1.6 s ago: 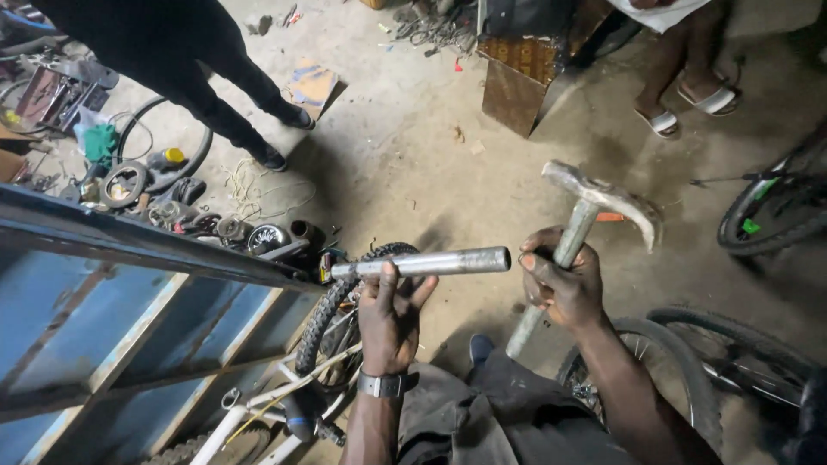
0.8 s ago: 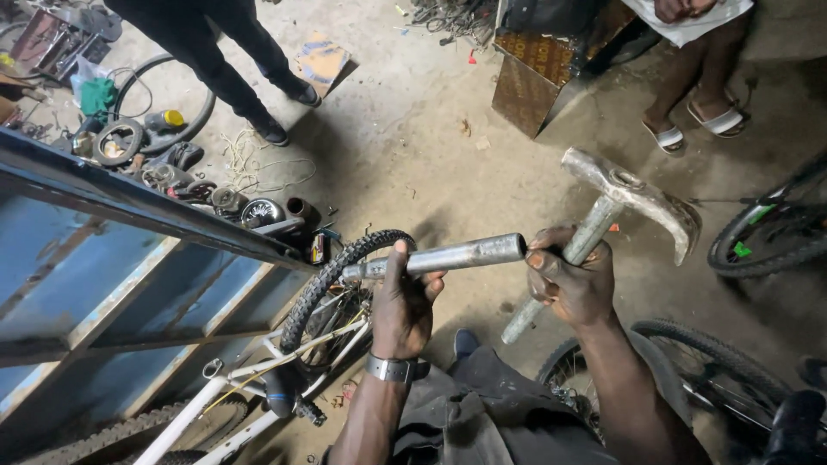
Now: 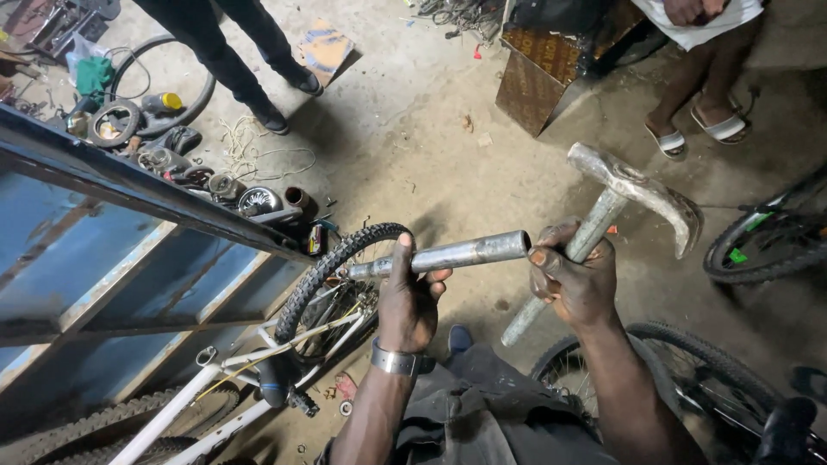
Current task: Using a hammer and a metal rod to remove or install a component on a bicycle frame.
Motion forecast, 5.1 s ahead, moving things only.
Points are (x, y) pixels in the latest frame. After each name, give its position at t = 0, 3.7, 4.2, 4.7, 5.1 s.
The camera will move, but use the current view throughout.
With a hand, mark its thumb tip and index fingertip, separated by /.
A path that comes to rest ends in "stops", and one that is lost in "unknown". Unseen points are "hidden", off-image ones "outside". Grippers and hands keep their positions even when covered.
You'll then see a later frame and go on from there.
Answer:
claw hammer with metal handle: (596, 225) hidden hidden (443, 342) (436, 324)
silver metal tube: (442, 257) hidden hidden (328, 318) (309, 355)

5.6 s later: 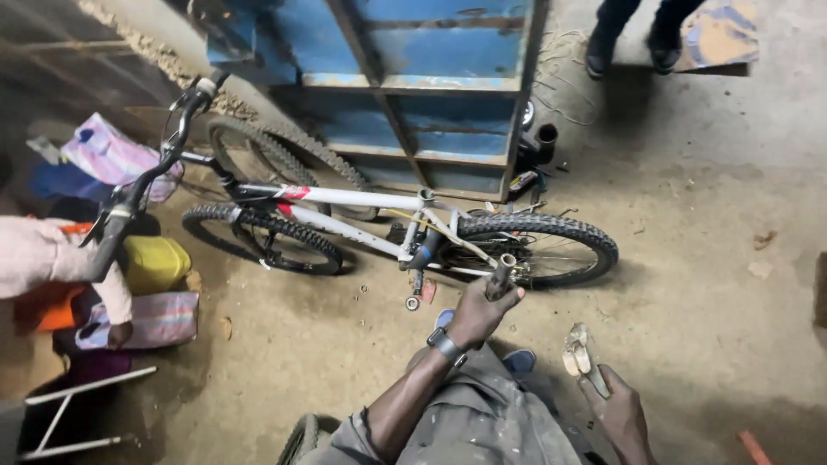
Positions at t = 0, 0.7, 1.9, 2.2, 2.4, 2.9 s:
claw hammer with metal handle: (585, 362) (474, 319) (492, 329) (483, 316) (479, 313) (475, 316)
silver metal tube: (500, 278) (388, 210) (404, 201) (396, 225) (405, 227) (393, 215)
left hand: (521, 291)/(502, 300) (402, 217)/(399, 223) (419, 201)/(411, 192) (407, 224)/(401, 220) (420, 227)/(417, 229) (404, 218)/(402, 215)
right hand: (583, 383)/(588, 386) (472, 340)/(477, 337) (486, 345)/(490, 349) (478, 330)/(482, 331) (474, 328)/(481, 335) (469, 331)/(475, 338)

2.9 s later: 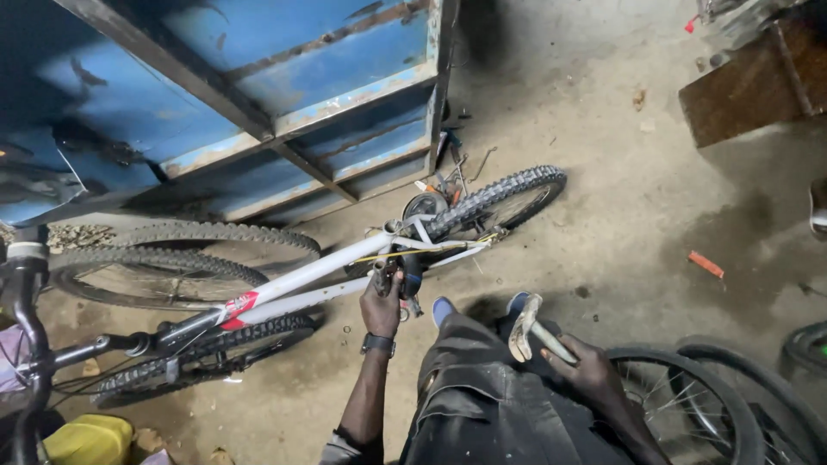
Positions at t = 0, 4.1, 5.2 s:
claw hammer with metal handle: (539, 335) (454, 323) (473, 332)
silver metal tube: (382, 276) (458, 330) (519, 260)
left hand: (399, 274)/(390, 269) (466, 335)/(461, 325) (531, 273)/(519, 272)
right hand: (546, 354)/(553, 356) outside/(801, 296) outside/(538, 447)

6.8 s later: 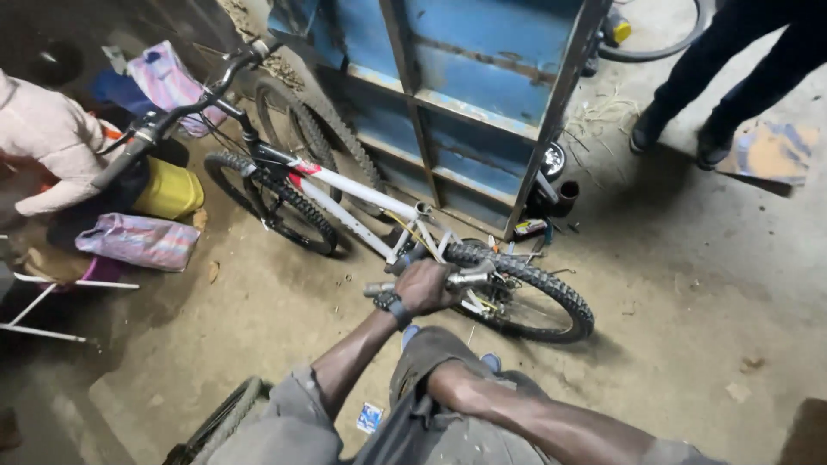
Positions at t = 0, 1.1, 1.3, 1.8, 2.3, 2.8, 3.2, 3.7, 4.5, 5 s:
silver metal tube: (459, 280) (385, 298) (380, 275) (388, 240) (390, 228) (394, 244) stops
left hand: (462, 295)/(454, 285) (414, 293)/(410, 288) (412, 277)/(410, 267) (410, 244)/(410, 226) (409, 224)/(406, 223) (417, 245)/(414, 225) (412, 250)/(413, 221) stops
right hand: (444, 464)/(443, 464) (453, 210)/(449, 212) (437, 200)/(434, 203) (425, 192)/(420, 199) (423, 194)/(422, 203) (432, 214)/(427, 211) (430, 208)/(423, 212) (423, 202)/(425, 210) (422, 201)/(424, 206) (419, 194)/(409, 188)

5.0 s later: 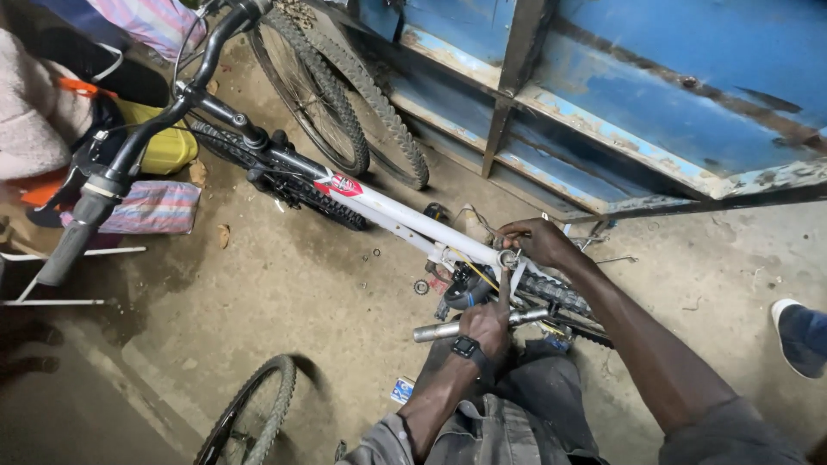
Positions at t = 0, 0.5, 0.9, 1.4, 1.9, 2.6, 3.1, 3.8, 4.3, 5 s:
silver metal tube: (479, 324) (479, 323) (477, 322) (474, 324) (474, 322) (472, 322) (472, 325) (473, 327) (461, 338) (495, 269)
left hand: (503, 331)/(505, 286) (513, 320)/(508, 284) (505, 328)/(503, 284) (501, 330)/(505, 286) (508, 318)/(500, 297) (500, 327)/(502, 285) (498, 328)/(502, 291) (502, 329)/(506, 290) (496, 333)/(486, 325) (532, 290)/(514, 300)
right hand: (516, 243)/(500, 231) (538, 240)/(528, 245) (533, 258)/(528, 253) (499, 237)/(485, 226) (555, 243)/(541, 247) (504, 238)/(491, 236) (535, 245)/(528, 230) (530, 243)/(528, 244) (557, 249)/(557, 237) (560, 348)/(570, 353)

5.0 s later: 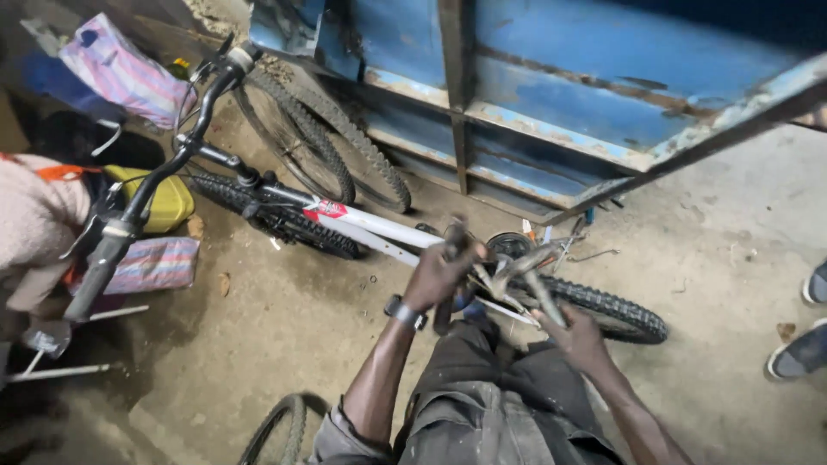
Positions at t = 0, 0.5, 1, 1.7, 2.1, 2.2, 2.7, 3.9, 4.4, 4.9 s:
claw hammer with metal handle: (536, 284) (600, 327) (598, 320) (643, 260) (641, 237) (671, 243) (659, 245) (605, 256) (594, 258) (604, 266)
silver metal tube: (454, 245) (489, 198) (524, 219) (529, 230) (529, 232) (530, 234) (523, 238) (514, 242) (526, 240) (533, 232)
left hand: (485, 257)/(474, 271) (520, 201)/(515, 204) (548, 231)/(543, 227) (550, 246)/(542, 245) (550, 249)/(539, 247) (551, 249)/(539, 248) (545, 248)/(534, 249) (545, 257)/(538, 241) (549, 254)/(546, 250) (530, 254)/(536, 252)
right hand: (533, 320)/(544, 324) (590, 341)/(599, 363) (594, 334)/(585, 331) (645, 297)/(645, 266) (647, 279)/(661, 241) (641, 280)/(660, 238) (639, 287)/(645, 241) (623, 284)/(627, 239) (622, 309)/(627, 256) (611, 315)/(616, 266)

